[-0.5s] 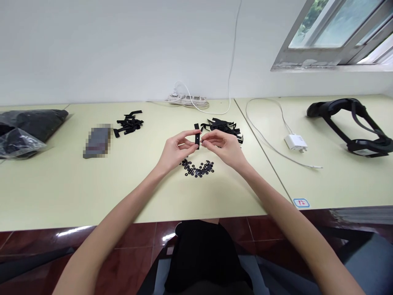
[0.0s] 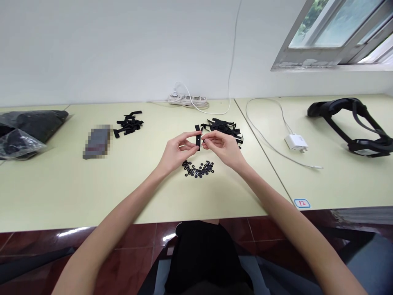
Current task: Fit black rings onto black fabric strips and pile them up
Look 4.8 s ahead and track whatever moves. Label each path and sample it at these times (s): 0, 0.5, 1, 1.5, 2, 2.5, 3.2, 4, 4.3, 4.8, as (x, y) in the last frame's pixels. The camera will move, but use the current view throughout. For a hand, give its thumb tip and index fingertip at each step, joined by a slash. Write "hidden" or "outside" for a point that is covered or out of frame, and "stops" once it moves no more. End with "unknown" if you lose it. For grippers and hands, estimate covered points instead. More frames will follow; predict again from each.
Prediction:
left hand: (200, 148)/(201, 134) (202, 149)/(205, 135) (204, 149)/(206, 135) (205, 149)/(206, 134) (206, 149)/(207, 133) (204, 144)/(201, 131) (200, 144)/(199, 143) (187, 140)/(191, 144) (193, 139)/(190, 140) (198, 143)/(197, 146)
right hand: (202, 139)/(202, 141) (201, 143)/(202, 142) (200, 142)/(207, 142) (200, 140)/(201, 142) (201, 140)/(203, 141) (204, 139)/(206, 142) (202, 143)/(203, 145) (194, 164)/(193, 168) (191, 162)/(192, 165) (200, 143)/(201, 144)

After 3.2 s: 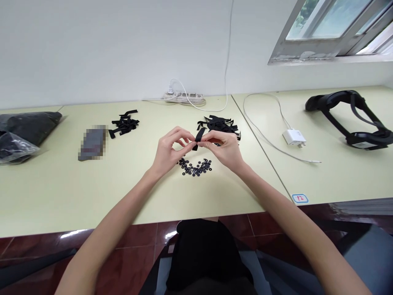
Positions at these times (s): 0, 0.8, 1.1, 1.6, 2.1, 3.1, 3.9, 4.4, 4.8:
black fabric strip: (199, 137) (191, 138) (190, 137) (193, 142) (192, 149) (183, 150) (196, 145) (192, 138) (192, 137)
left hand: (196, 143)/(196, 142) (184, 139)/(187, 143) (190, 138)/(186, 139) (194, 142)/(194, 145) (194, 152)/(194, 154) (190, 163)/(186, 165) (196, 146)/(199, 150) (201, 144)/(194, 139) (199, 141)/(193, 142)
right hand: (199, 141)/(200, 144) (192, 163)/(191, 167) (189, 161)/(190, 164) (196, 141)/(197, 143) (195, 147)/(196, 149) (194, 156)/(181, 158) (199, 144)/(195, 146) (196, 140)/(195, 143) (195, 140)/(197, 142)

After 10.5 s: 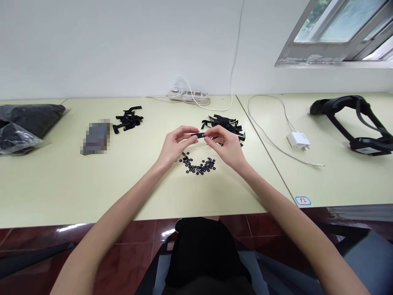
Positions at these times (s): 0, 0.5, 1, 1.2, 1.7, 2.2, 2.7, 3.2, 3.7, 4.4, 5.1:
black fabric strip: (198, 135) (197, 136) (137, 111) (131, 120) hidden hidden hidden hidden hidden hidden hidden
black fabric strip: hidden hidden (214, 141) (214, 141) (212, 139) (208, 133) (199, 144) (199, 142) (206, 140) (193, 138) (197, 137)
small black ring: (201, 135) (199, 135) (138, 108) hidden hidden hidden hidden hidden hidden hidden hidden
left hand: (199, 138)/(198, 133) (195, 136)/(194, 133) (140, 117)/(137, 110) (137, 119)/(133, 114) (165, 128)/(169, 122) (188, 134)/(192, 130) (200, 142)/(197, 142) (197, 139)/(195, 141) (203, 145)/(203, 143) (196, 136)/(192, 141) (199, 141)/(199, 135)
right hand: (205, 138)/(206, 138) (205, 138)/(207, 136) (217, 136)/(214, 135) (220, 137)/(215, 136) (216, 138)/(215, 140) (212, 133)/(211, 132) (200, 141)/(202, 144) (200, 142)/(207, 146) (203, 140)/(203, 139) (203, 161)/(203, 163) (201, 146)/(204, 146)

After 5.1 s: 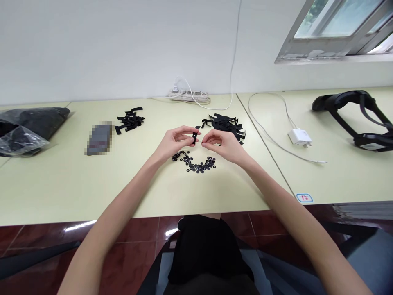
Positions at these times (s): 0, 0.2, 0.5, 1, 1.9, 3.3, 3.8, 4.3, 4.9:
black fabric strip: (195, 135) (195, 135) (197, 133) (200, 133) (205, 131) (195, 132) (195, 133) (195, 132) (200, 139)
left hand: (197, 139)/(198, 134) (198, 140)/(200, 131) (200, 141)/(201, 128) (203, 145)/(206, 128) (204, 143)/(204, 122) (195, 132)/(192, 136) (197, 136)/(193, 139) (197, 132)/(193, 137) (201, 137)/(198, 139)
right hand: (200, 144)/(203, 144) (201, 141)/(203, 140) (203, 138)/(204, 136) (202, 139)/(203, 138) (204, 135)/(206, 136) (206, 160)/(206, 162) (202, 151)/(204, 153) (202, 141)/(201, 139) (201, 138)/(202, 137)

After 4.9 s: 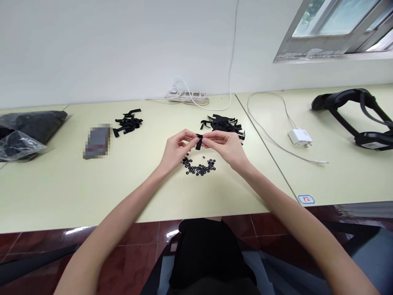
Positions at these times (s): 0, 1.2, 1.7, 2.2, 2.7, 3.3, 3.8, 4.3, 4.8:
black fabric strip: (200, 141) (200, 142) (199, 142) (200, 142) (201, 140) (200, 138) (199, 138) (177, 122) (128, 120)
small black ring: (201, 138) hidden hidden hidden (202, 136) (203, 137) (203, 138) (180, 120) hidden
left hand: (200, 139)/(197, 141) (201, 140)/(199, 141) (201, 140)/(198, 141) (200, 140)/(199, 142) (202, 144)/(201, 145) (199, 140)/(199, 141) (196, 139)/(196, 139) (173, 124)/(173, 128) (125, 121)/(126, 116)
right hand: (200, 140)/(201, 139) (200, 139)/(203, 145) (200, 141)/(203, 145) (202, 139)/(204, 143) (204, 134)/(205, 138) (204, 133)/(204, 137) (203, 133)/(205, 139) (205, 133)/(207, 138) (214, 132)/(212, 135)

